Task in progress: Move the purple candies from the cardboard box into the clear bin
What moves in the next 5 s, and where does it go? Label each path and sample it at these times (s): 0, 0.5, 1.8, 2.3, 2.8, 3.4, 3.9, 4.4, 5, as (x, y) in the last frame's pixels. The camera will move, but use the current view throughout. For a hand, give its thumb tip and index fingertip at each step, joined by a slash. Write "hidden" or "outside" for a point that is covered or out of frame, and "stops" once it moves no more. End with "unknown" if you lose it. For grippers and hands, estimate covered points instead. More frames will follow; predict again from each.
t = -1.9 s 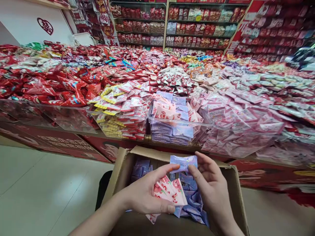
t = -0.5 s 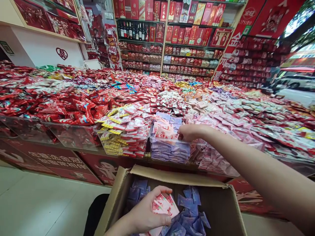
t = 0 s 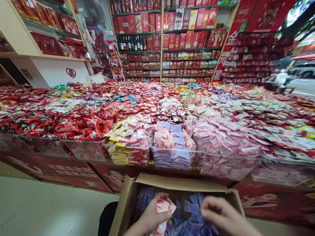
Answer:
bunch of pink-and-white candy packets: (164, 210) (158, 215) (156, 212) (170, 220) (159, 216) (159, 209) (161, 192) (161, 191) (157, 194)
purple candy packet: hidden hidden (185, 209) (185, 194) (176, 200) (177, 187) (180, 174) (172, 173) (183, 137)
left hand: (172, 215)/(168, 197) (167, 211)/(160, 193) (164, 225)/(160, 223) (186, 202)/(186, 204) (172, 212)/(169, 213) (174, 195)/(174, 200) (172, 177)/(172, 177) (171, 170)/(172, 177) (163, 177)/(163, 178)
right hand: (204, 210)/(204, 212) outside/(197, 217) (199, 206)/(196, 202) (195, 199)/(194, 195) (179, 201)/(181, 204) (185, 188)/(179, 173) (184, 171)/(188, 171) (182, 184)/(179, 173) (187, 133)/(184, 134)

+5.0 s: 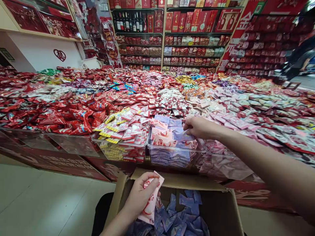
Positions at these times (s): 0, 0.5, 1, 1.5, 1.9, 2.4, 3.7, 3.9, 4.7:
bunch of pink-and-white candy packets: (151, 197) (150, 197) (170, 205) (167, 205) (157, 211) (155, 187) (152, 220) (159, 218) (167, 211)
purple candy packet: (183, 135) (182, 129) (175, 174) (191, 164) (181, 133) hidden hidden hidden hidden
purple candy packet: hidden hidden hidden hidden hidden hidden hidden (183, 210) (182, 200)
left hand: (159, 178)/(159, 179) (159, 181)/(159, 184) (183, 184)/(185, 191) (179, 193)/(181, 190) (169, 197)/(172, 191) (157, 170)/(150, 157) (159, 225)/(158, 207) (171, 230)/(172, 215) (180, 203)/(175, 208)
right hand: (187, 131)/(184, 131) (191, 126)/(186, 127) (184, 181)/(181, 172) (193, 157)/(191, 159) (185, 135)/(181, 131) (181, 146)/(183, 149) (183, 210)/(178, 208) (177, 214)/(175, 206) (189, 188)/(187, 187)

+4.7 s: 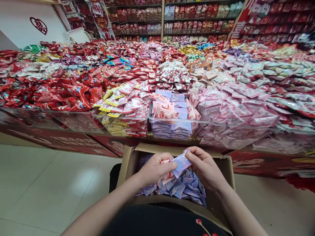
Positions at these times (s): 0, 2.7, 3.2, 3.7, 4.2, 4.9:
bunch of pink-and-white candy packets: (167, 172) (165, 173) (166, 157) (167, 159) (163, 161) (153, 168)
purple candy packet: (181, 163) (182, 173) (182, 146) (179, 150) (189, 136) (180, 112)
left hand: (179, 165)/(175, 170) (177, 174)/(175, 176) (173, 144)/(173, 145) (175, 145)/(173, 150) (169, 151)/(169, 151) (160, 159)/(160, 158)

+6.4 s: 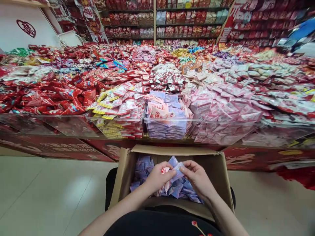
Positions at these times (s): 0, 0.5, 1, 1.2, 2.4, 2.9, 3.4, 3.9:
bunch of pink-and-white candy packets: (165, 177) (158, 176) (162, 165) (163, 161) (158, 170) (149, 171) (145, 174) (149, 173)
purple candy packet: (176, 168) (171, 174) (179, 154) (179, 149) (174, 164) (174, 95) (172, 107) (173, 113)
left hand: (176, 173)/(175, 172) (169, 169)/(166, 174) (173, 155)/(169, 158) (171, 151)/(169, 153) (171, 171)/(167, 173) (156, 162)/(155, 166) (154, 165)/(153, 168) (157, 166)/(156, 169)
right hand: (181, 168)/(181, 166) (178, 169)/(179, 170) (187, 149)/(187, 149) (188, 150)/(189, 149) (174, 164)/(176, 163) (181, 96)/(178, 91) (178, 106)/(173, 104) (174, 114)/(171, 115)

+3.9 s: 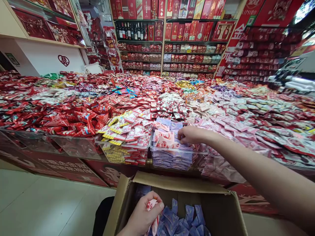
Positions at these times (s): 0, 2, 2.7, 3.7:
bunch of pink-and-white candy packets: (154, 212) (154, 215) (166, 220) (156, 216)
purple candy packet: hidden (181, 219) (182, 203) (173, 197)
purple candy packet: hidden hidden (183, 220) (172, 215)
left hand: (164, 203)/(161, 207) (163, 220)/(164, 211) (177, 208)/(176, 213) (170, 205)/(173, 206)
right hand: (183, 142)/(179, 142) (186, 213)/(187, 213) (185, 206)/(185, 205) (191, 207)/(180, 189)

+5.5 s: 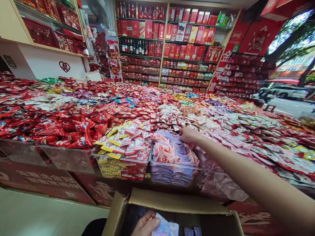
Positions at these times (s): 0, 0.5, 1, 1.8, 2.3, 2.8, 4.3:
bunch of pink-and-white candy packets: hidden hidden hidden outside (178, 231) outside (147, 223)
purple candy packet: hidden hidden hidden (192, 207) (189, 204) (191, 215) hidden
right hand: (180, 141)/(178, 138) (183, 141)/(179, 141) (194, 206)/(192, 204) (199, 219)/(194, 211) (196, 212)/(195, 202) (191, 219)/(192, 217) unknown

